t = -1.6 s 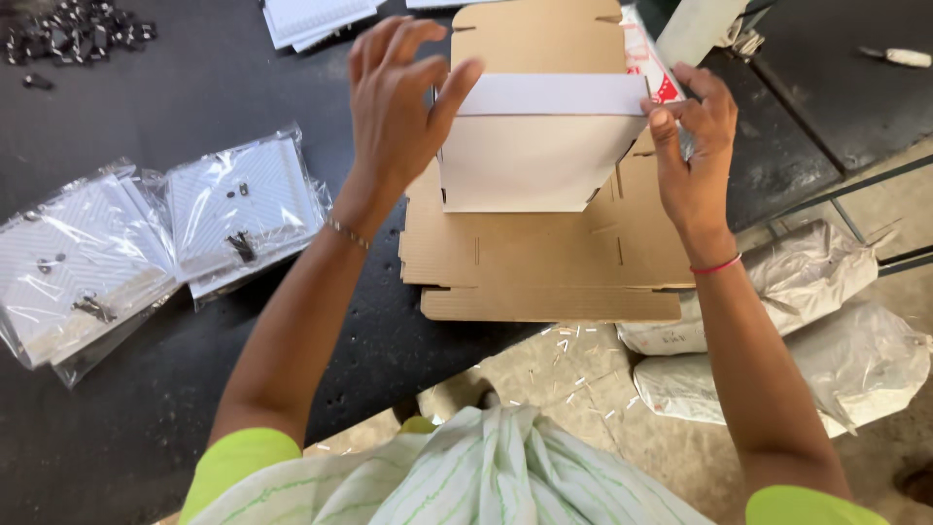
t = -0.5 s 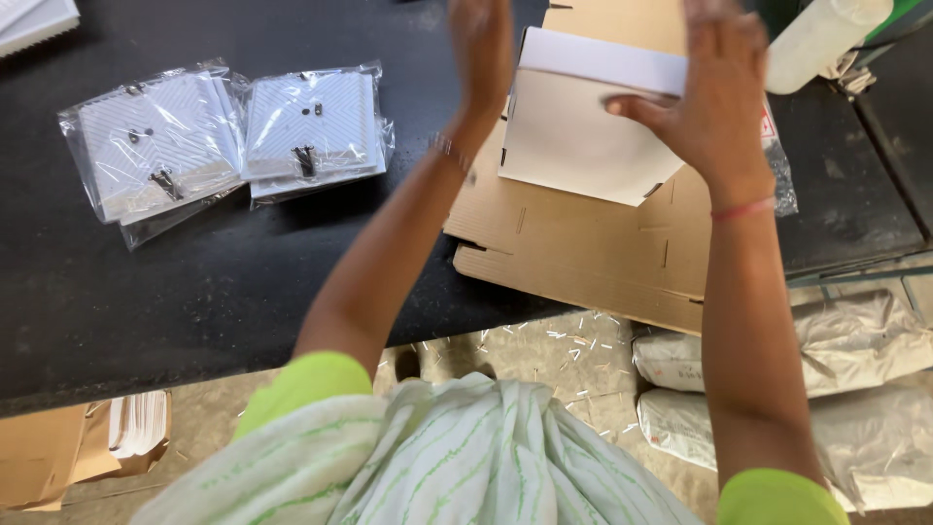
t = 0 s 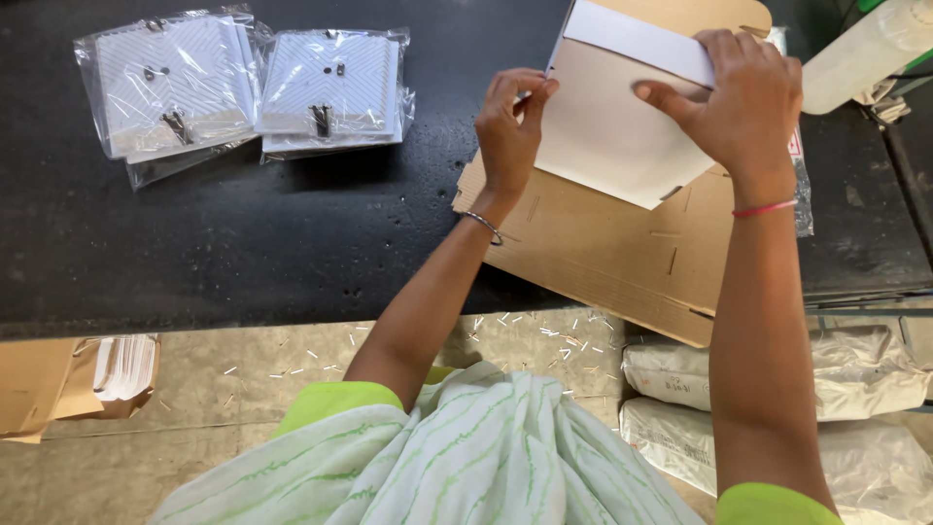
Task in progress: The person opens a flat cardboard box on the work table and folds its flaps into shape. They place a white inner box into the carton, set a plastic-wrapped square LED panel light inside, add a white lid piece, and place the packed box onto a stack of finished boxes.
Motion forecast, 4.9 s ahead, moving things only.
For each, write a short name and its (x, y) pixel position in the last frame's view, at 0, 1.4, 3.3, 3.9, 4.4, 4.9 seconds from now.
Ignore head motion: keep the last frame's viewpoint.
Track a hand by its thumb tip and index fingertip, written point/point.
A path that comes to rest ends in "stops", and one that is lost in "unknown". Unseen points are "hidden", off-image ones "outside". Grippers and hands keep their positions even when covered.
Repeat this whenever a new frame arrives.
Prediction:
white cardboard box: (627, 105) (343, 146) hidden hidden hidden hidden
folding cardboard box, white outside and brown inside: (598, 233) (598, 233) (598, 233) (599, 182) (616, 187) (639, 172)
left hand: (553, 81)/(546, 83) (241, 194)/(231, 172) unknown
right hand: (652, 108)/(708, 59) (409, 165)/(429, 103) (4, 25)/outside (623, 293)/(648, 287) (716, 275)/(751, 267) (787, 280)/(787, 255)

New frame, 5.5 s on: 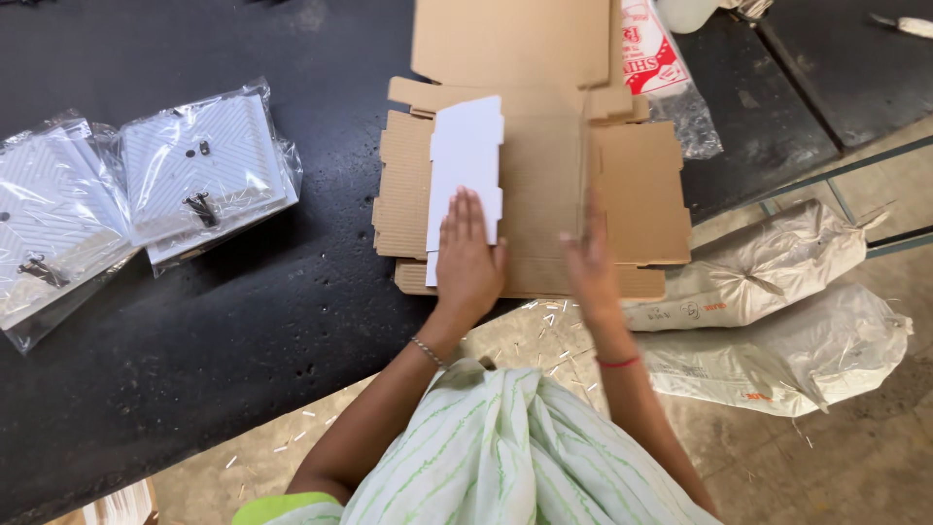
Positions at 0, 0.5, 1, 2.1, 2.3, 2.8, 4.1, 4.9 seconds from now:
folding cardboard box, white outside and brown inside: (510, 160) (509, 148) (520, 145) (517, 158) (523, 166) (519, 205) (526, 168) (508, 198)
left hand: (493, 248)/(465, 197) (512, 253)/(492, 207) (446, 106)/(441, 121) (473, 103)/(466, 117) (459, 90)/(459, 110) (355, 218)/(375, 227) (371, 178)/(400, 171) (396, 165)/(425, 165)
right hand: (569, 236)/(591, 202) (509, 243)/(533, 212) (583, 118)/(584, 122) (566, 137)/(573, 140) (592, 109)/(587, 127) (695, 263)/(644, 265) (539, 290)/(536, 280) (544, 353)/(538, 342)

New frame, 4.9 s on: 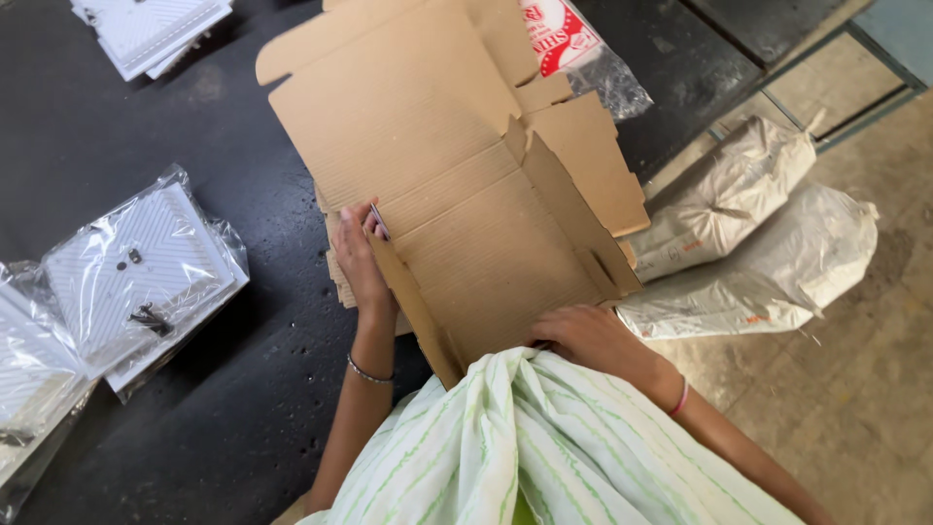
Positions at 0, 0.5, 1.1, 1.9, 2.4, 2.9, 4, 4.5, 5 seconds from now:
folding cardboard box, white outside and brown inside: (459, 211) (477, 188) (480, 180) (483, 168) (489, 156) (487, 156) (483, 144) (478, 148) (477, 152)
left hand: (339, 211)/(369, 200) (361, 190)/(390, 192) (377, 185)/(377, 178) (410, 188)/(372, 169) (420, 168)/(363, 151) (419, 172)/(383, 155) (489, 242)/(472, 217) (492, 244)/(471, 227) (484, 254)/(452, 236)
right hand: (540, 352)/(531, 343) (603, 156)/(604, 135) (553, 122)/(562, 115) (571, 247)/(549, 246) (502, 274)/(483, 255) (491, 287)/(506, 228) (482, 249)/(514, 230) (477, 258)/(513, 257) (480, 266)/(508, 256)

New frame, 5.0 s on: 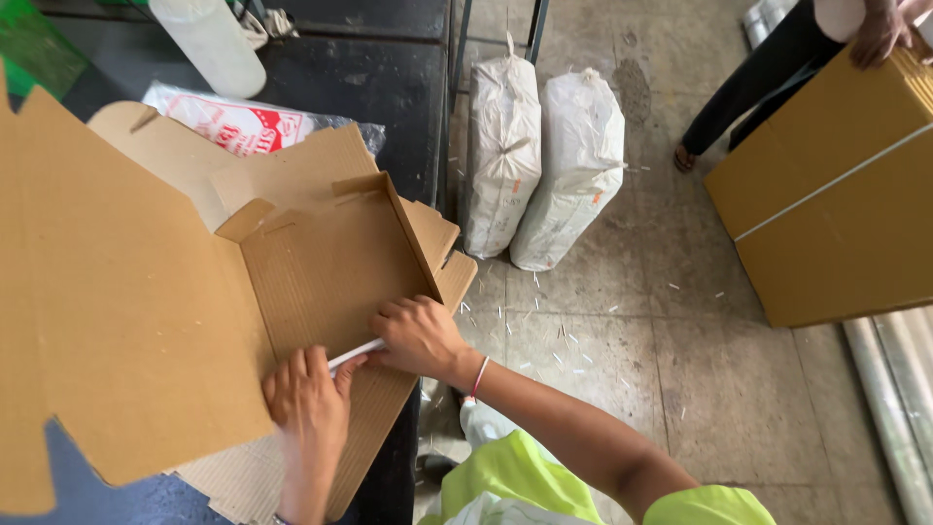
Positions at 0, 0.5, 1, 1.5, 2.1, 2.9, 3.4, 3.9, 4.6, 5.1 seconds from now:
folding cardboard box, white outside and brown inside: (277, 284) (274, 279) (269, 281) (264, 276) (271, 291) (262, 300) (269, 281) (234, 306) (263, 283) (261, 289)
left hand: (362, 354)/(322, 366) (355, 352)/(318, 366) (334, 358)/(320, 351) (320, 356)/(281, 351) (323, 382)/(311, 369) (374, 377)/(339, 357) (328, 354)/(278, 337) (326, 359)/(310, 365) (281, 350)/(280, 382) (388, 309)/(357, 311)
right hand: (370, 362)/(385, 333) (361, 362)/(387, 333) (360, 359)/(377, 330) (390, 268)/(371, 261) (417, 282)/(395, 284) (393, 265)/(355, 284) (311, 263)/(286, 281) (340, 347)/(304, 315) (333, 359)/(318, 318) (356, 270)/(326, 259)

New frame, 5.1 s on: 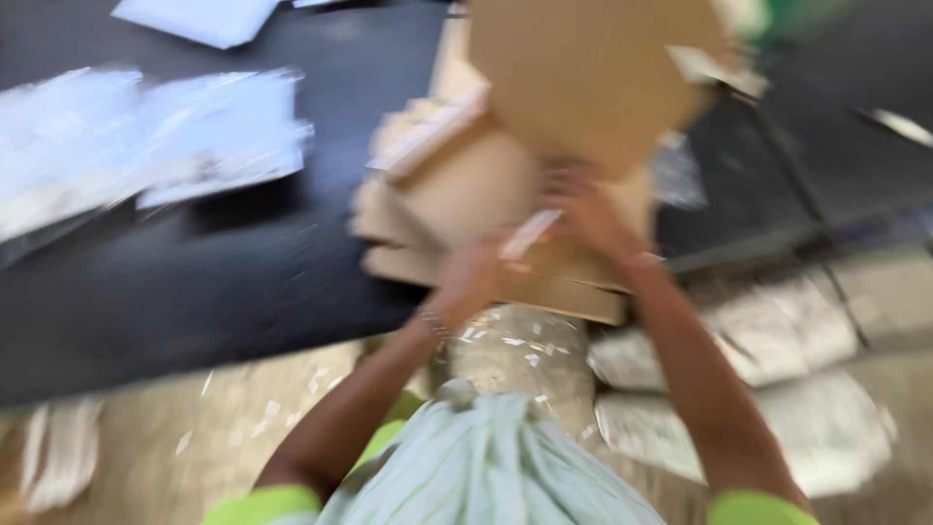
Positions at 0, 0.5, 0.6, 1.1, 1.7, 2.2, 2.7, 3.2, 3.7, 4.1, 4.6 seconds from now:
folding cardboard box, white outside and brown inside: (503, 160) (517, 135) (517, 135) (517, 135) (517, 135) (519, 126) (501, 122) (505, 157) (511, 153) (512, 172) (508, 194)
plastic-wrapped square LED panel light: (219, 131) (219, 131) (213, 122) (254, 127) (384, 118) (591, 184) (495, 174) (502, 189) (502, 189) (502, 189) hidden
left hand: (521, 267)/(510, 242) (280, 180)/(230, 151) (205, 139)/(127, 118) (248, 136)/(195, 107) (340, 132)/(310, 98) (436, 164)/(441, 134) (417, 224)/(405, 188) (440, 120)/(403, 76) (456, 30)/outside (428, 129)/(438, 72) (430, 259)/(441, 189)
right hand: (544, 229)/(545, 201) (492, 181)/(472, 172) (380, 184)/(369, 168) (251, 134)/(292, 138) (399, 150)/(455, 128) (599, 198)/(653, 203) (532, 185)/(578, 165) (611, 144)/(631, 118) (626, 72)/(643, 58) (611, 157)/(608, 117) (554, 286)/(576, 211)

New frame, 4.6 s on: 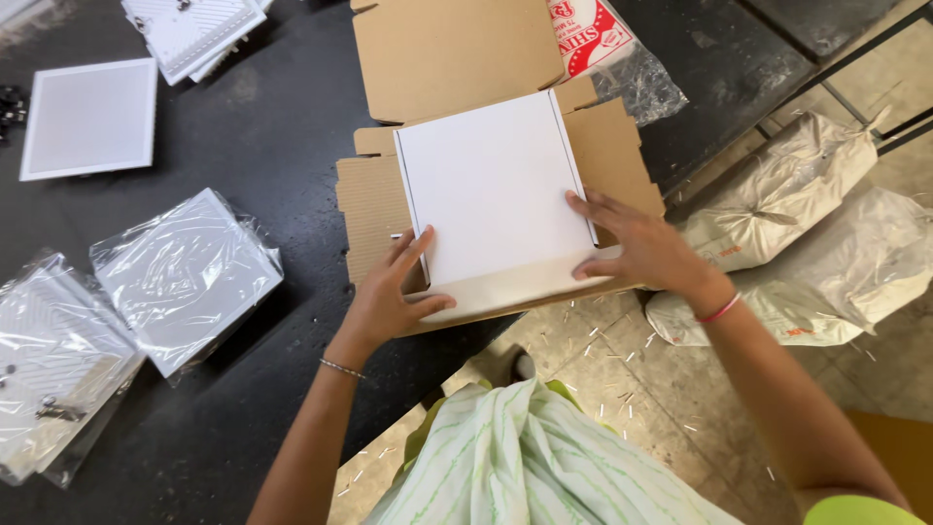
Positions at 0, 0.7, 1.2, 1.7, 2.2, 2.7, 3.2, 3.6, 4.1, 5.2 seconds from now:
folding cardboard box, white outside and brown inside: (496, 201) (472, 145) (460, 124) (465, 124) (465, 125) (473, 122) (475, 127) (472, 130) (485, 131) (500, 246)
left hand: (452, 302)/(430, 229) (365, 147)/(297, 88) (322, 42)/(323, 54) (331, 30)/(328, 38) (340, 73)/(334, 66) (340, 126)/(335, 94) (465, 257)/(472, 251) (382, 190)/(383, 187) (502, 251)/(485, 236) (396, 329)/(441, 294)
right hand: (581, 273)/(572, 193) (590, 108)/(611, 43) (620, 21)/(616, 7) (595, 35)/outside (598, 58)/(601, 21) (588, 79)/(599, 74) (589, 88)/(596, 80) (587, 86)/(590, 71) (584, 89)/(587, 72) (603, 235)/(573, 225)

